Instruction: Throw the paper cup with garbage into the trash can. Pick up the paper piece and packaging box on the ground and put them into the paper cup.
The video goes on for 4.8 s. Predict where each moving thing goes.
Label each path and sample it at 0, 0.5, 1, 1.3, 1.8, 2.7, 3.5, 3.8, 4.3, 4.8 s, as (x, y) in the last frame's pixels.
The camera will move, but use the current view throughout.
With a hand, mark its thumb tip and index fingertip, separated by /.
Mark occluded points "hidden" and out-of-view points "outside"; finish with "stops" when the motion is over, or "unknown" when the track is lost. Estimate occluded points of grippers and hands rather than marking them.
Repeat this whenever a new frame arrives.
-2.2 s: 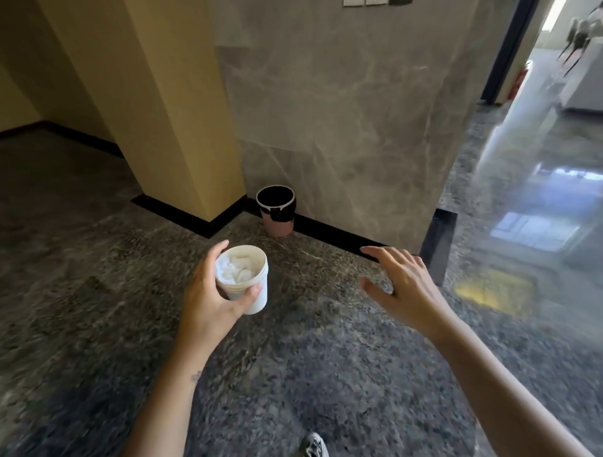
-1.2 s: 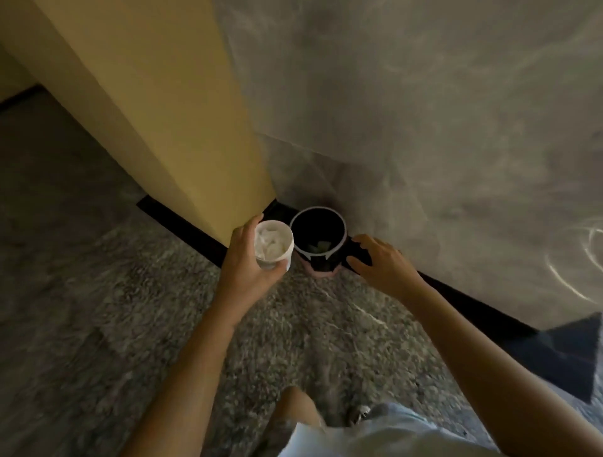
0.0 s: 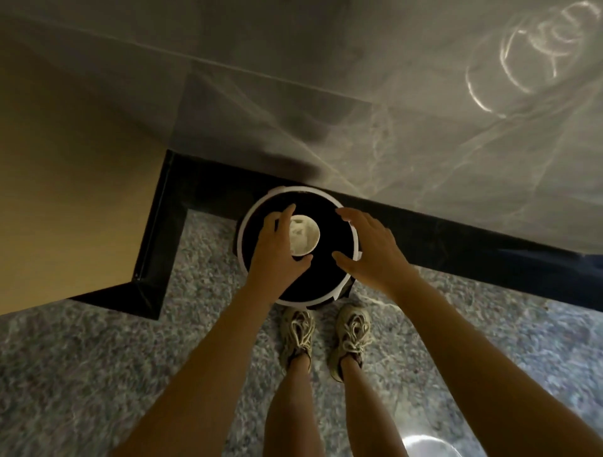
left hand: (313, 254)/(293, 204) (346, 206)/(342, 157) unknown
right hand: (332, 251)/(337, 207) (394, 209)/(404, 167) unknown

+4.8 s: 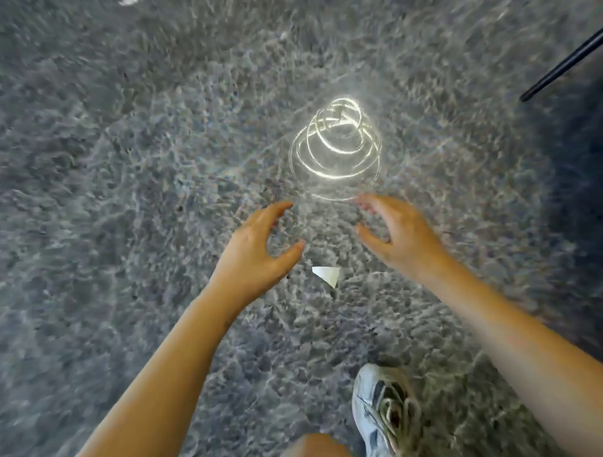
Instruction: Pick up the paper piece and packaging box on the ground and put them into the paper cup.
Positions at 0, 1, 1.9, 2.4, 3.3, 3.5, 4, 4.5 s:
triangular white paper scrap: (327, 275) (314, 269) (283, 137) hidden hidden hidden outside outside
left hand: (304, 240)/(293, 201) (312, 271)/(308, 239) (277, 144)/(282, 142) unknown
right hand: (353, 228)/(352, 202) (318, 270)/(320, 268) (323, 132)/(338, 96) unknown

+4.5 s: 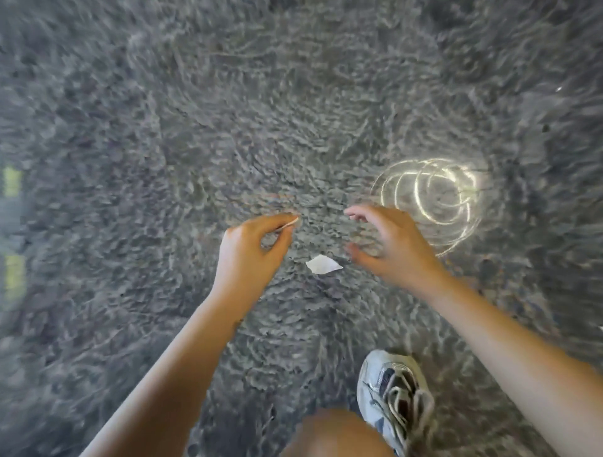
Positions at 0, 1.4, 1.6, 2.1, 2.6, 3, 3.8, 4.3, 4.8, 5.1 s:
triangular white paper scrap: (290, 223) (321, 229) (330, 237) (394, 213) outside outside outside outside outside outside
small diamond-shaped white paper scrap: (323, 265) (330, 243) (339, 239) (405, 223) outside outside outside hidden hidden hidden
left hand: (290, 225)/(295, 216) (319, 233)/(331, 215) (342, 242)/(349, 227) (411, 217)/(401, 220) outside outside outside outside outside outside
right hand: (341, 247)/(342, 212) (328, 242)/(335, 241) (334, 242)/(347, 242) (427, 238)/(450, 241) outside outside outside outside outside outside

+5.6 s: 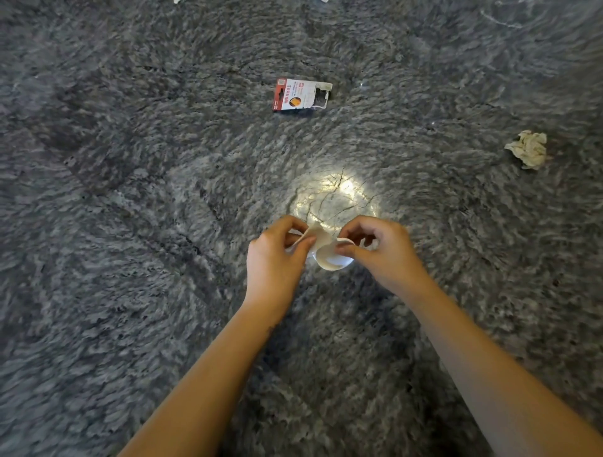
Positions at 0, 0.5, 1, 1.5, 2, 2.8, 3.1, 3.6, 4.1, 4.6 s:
triangular white paper scrap: (306, 236) (328, 238) (330, 124) (310, 86) (302, 99) (258, 17) hidden hidden hidden hidden
round white paper cup bottom scrap: (334, 254) (343, 250) (343, 133) (318, 91) (308, 102) (268, 15) hidden hidden hidden hidden
red and white packaging box: (302, 95) (302, 95) (302, 95) (302, 95) (302, 102) (313, 70) (323, 11) outside (510, 82) (474, 95)
crumpled yellowish tissue: (528, 150) (528, 150) (528, 150) (528, 150) (528, 150) (528, 150) (528, 150) (528, 150) (523, 146) (525, 112)
left hand: (311, 234)/(309, 234) (340, 235)/(336, 235) (342, 119)/(340, 124) (313, 84)/(314, 82) (302, 101)/(306, 95) (263, 12)/(263, 12) outside outside (507, 66)/(517, 54) (474, 78)/(480, 70)
right hand: (334, 249)/(337, 243) (334, 241)/(348, 226) (369, 140)/(383, 114) (322, 90)/(329, 70) (311, 104)/(323, 91) (327, 40)/(320, 25) outside outside (531, 121)/(549, 112) (520, 104)/(533, 95)

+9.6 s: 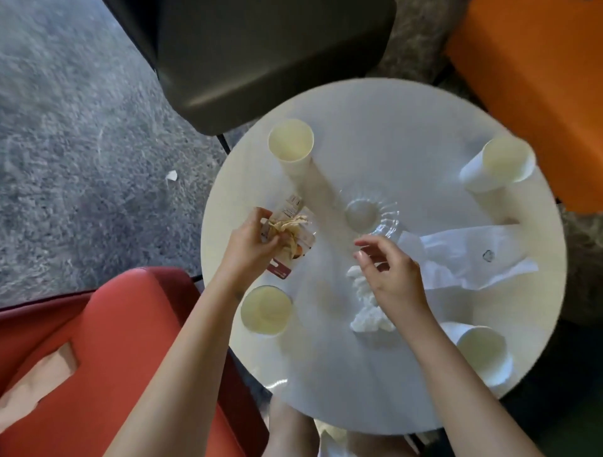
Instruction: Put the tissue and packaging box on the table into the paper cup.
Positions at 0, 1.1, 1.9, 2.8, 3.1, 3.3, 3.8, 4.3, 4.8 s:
crumpled white tissue: (367, 302) (367, 302) (367, 299) (380, 240) (388, 242) (394, 246) (366, 283) (299, 278) (270, 304)
thin white wrapper with recycling mark: (468, 257) (468, 257) (468, 257) (454, 249) (434, 256) (436, 247) (386, 282) (307, 286) (279, 290)
left hand: (281, 234)/(277, 218) (361, 262)/(359, 223) (370, 318)/(371, 283) (382, 242)/(378, 229) (393, 246)/(390, 233) (404, 252)/(399, 243) (369, 282)/(380, 268) (264, 331)/(241, 268) (280, 332)/(248, 289)
right hand: (357, 252)/(352, 245) (379, 317)/(397, 277) (365, 317)/(368, 287) (412, 265)/(470, 250) (421, 271)/(448, 257) (412, 270)/(427, 240) (357, 294)/(374, 265) (285, 290)/(305, 280) (270, 314)/(271, 299)

